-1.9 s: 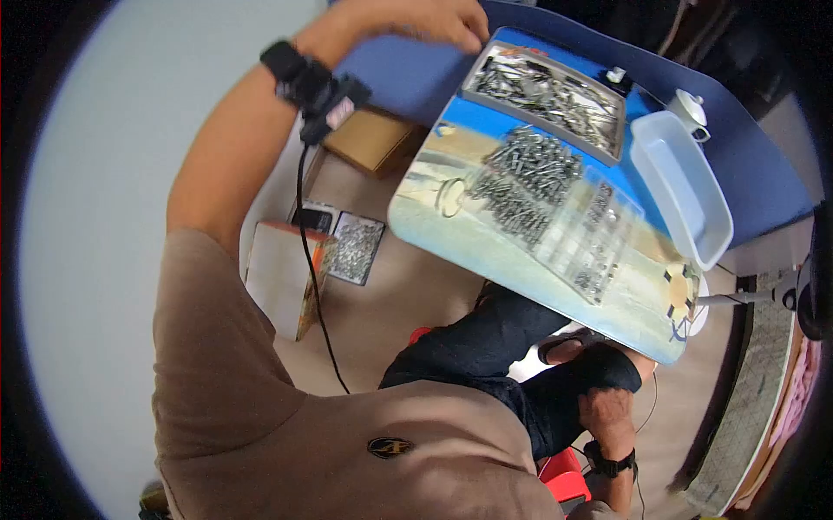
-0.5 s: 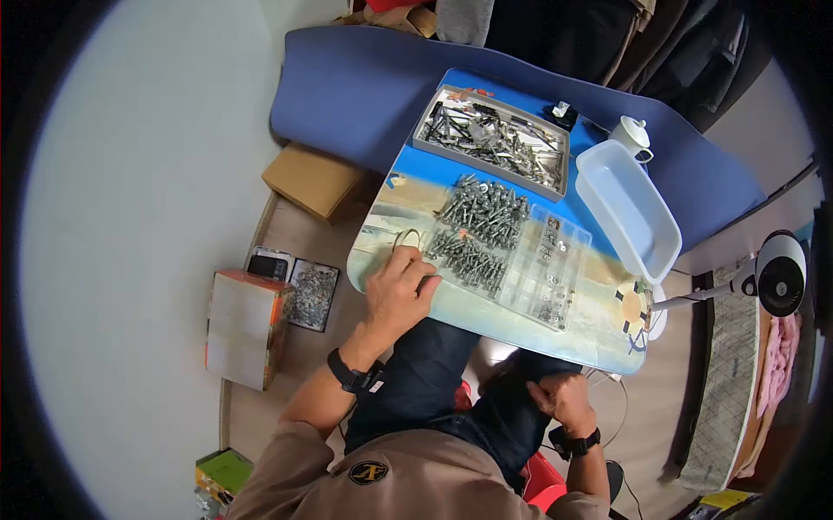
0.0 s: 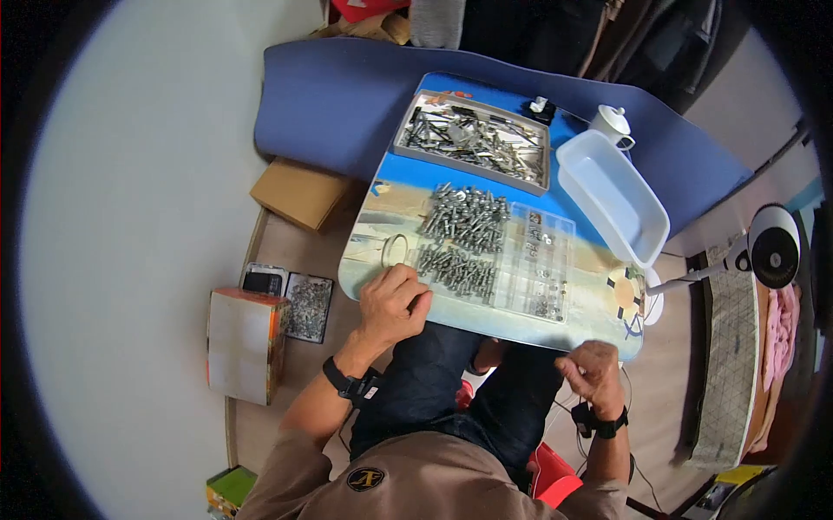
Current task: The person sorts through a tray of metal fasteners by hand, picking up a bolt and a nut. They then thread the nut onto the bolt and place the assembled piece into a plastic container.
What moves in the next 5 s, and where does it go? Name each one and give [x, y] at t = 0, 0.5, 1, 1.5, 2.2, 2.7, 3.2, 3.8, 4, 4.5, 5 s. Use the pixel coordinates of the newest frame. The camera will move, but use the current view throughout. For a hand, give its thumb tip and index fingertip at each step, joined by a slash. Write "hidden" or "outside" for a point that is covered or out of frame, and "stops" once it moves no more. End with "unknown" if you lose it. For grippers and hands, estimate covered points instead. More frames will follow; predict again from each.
left hand: [427, 293]/[423, 290] [423, 300]/[428, 289] [421, 299]/[425, 291] [420, 300]/[427, 288] [420, 281]/[422, 272] [438, 275]/[436, 254] [467, 277]/[471, 261] [470, 274]/[476, 262] [471, 269]/[476, 260] [464, 261]/[461, 255] [474, 255]/[468, 254]
right hand: [558, 363]/[571, 369] [566, 329]/[573, 318] [569, 327]/[575, 317] [563, 320]/[568, 316] [566, 316]/[571, 317] [570, 318]/[572, 312] [569, 323]/[573, 311] [572, 322]/[576, 311] [569, 328]/[572, 318] [565, 327]/[568, 317] [570, 305]/[572, 296]

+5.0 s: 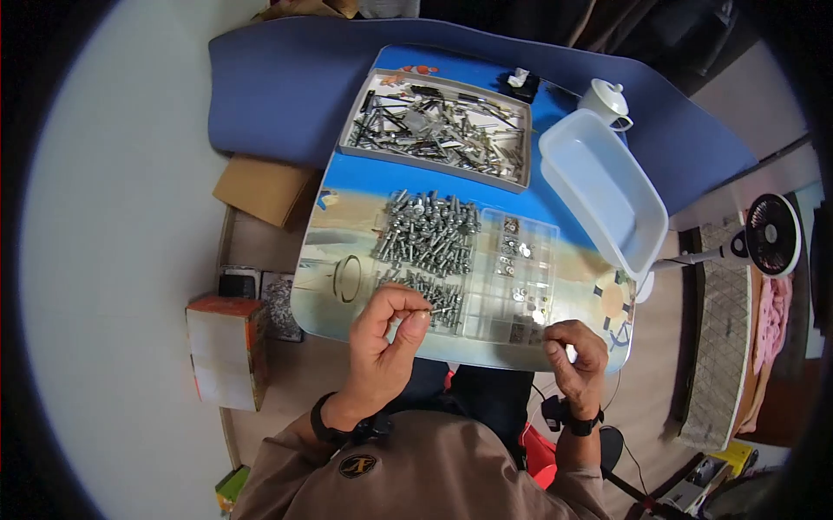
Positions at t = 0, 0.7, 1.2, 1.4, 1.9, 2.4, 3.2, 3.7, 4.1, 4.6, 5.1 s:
small steel bolt: [431, 312] [504, 362] [514, 342] [522, 331] [530, 294] [533, 284] stops
small metal nut: hidden [510, 361] [523, 342] [525, 332] [530, 309] [534, 287] hidden hidden hidden hidden [543, 276]
left hand: [426, 316]/[420, 309] [508, 370]/[504, 360] [513, 347]/[507, 341] [518, 336]/[515, 330] [526, 297]/[524, 292] [529, 288]/[526, 281] [534, 279]/[530, 274] [532, 277]/[526, 274] stops
right hand: [546, 342]/[549, 330] [512, 366]/[510, 361] [522, 346]/[521, 335] [525, 334]/[523, 328] [535, 303]/[534, 295] [535, 296]/[533, 283] [546, 276]/[542, 268] [540, 286]/[540, 275] stops

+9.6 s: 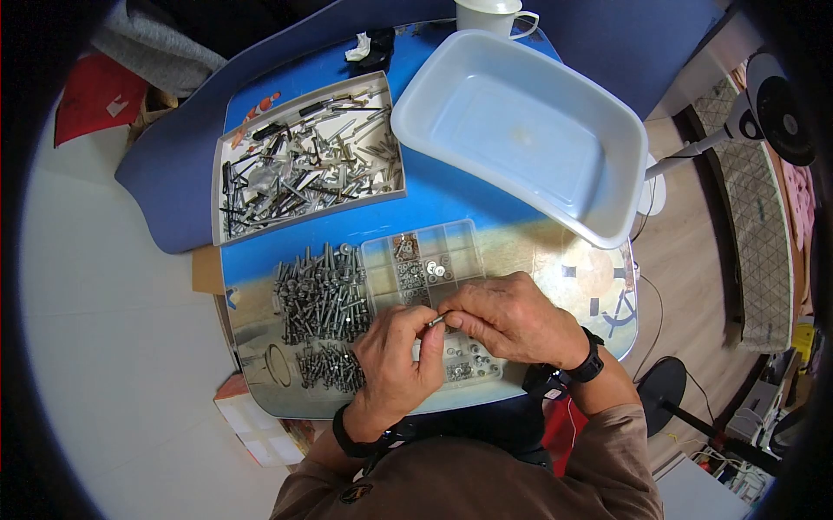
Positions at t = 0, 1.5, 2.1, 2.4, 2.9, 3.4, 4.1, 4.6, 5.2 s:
small steel bolt: [436, 320] [436, 321] [439, 320] [439, 318] [433, 317] [434, 314] [431, 314] [434, 323] [371, 309]
left hand: [436, 322]/[428, 319] [441, 323]/[429, 313] [439, 322]/[429, 323] [433, 320]/[427, 320] [430, 320]/[424, 317] [421, 318]/[417, 321] [415, 316]/[412, 317] [422, 323]/[419, 327] [356, 320]/[355, 312]
right hand: [451, 323]/[451, 313] [454, 325]/[451, 312] [455, 325]/[450, 315] [452, 323]/[450, 313] [451, 322]/[449, 310] [452, 321]/[448, 308] [456, 323]/[446, 295] [440, 334]/[431, 316] [428, 321]/[419, 304]

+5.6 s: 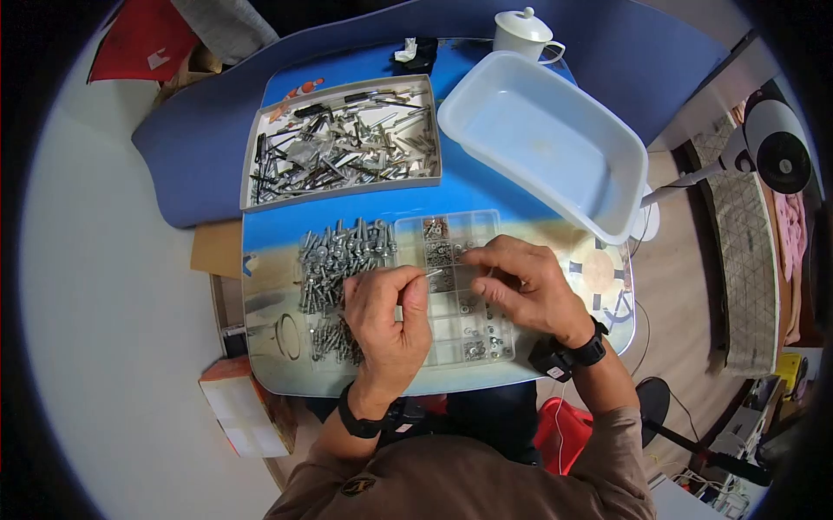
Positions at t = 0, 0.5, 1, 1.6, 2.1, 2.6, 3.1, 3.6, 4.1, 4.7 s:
white plastic tub: [545, 144] [545, 144] [547, 138] [547, 187] stops
small steel bolt: [436, 272] [514, 242] hidden hidden hidden hidden hidden [566, 265] stops
small steel bolt: hidden hidden hidden hidden hidden hidden hidden [417, 337] [449, 300] [446, 294]
left hand: [420, 278]/[416, 275] [466, 300]/[455, 286] [431, 300]/[418, 280] [350, 368]/[337, 360] [348, 354]/[338, 343] [348, 354]/[344, 339] [342, 343]/[336, 338] [402, 336]/[404, 332] [446, 307]/[430, 279] [441, 302]/[435, 291]
right hand: [476, 289]/[468, 262] [533, 259]/[530, 246] [580, 226]/[583, 216] [538, 299]/[549, 256] [522, 321]/[513, 295] [517, 325]/[509, 307] [514, 325]/[504, 309] [457, 358]/[457, 327] [462, 309]/[460, 296] [462, 308]/[459, 292]

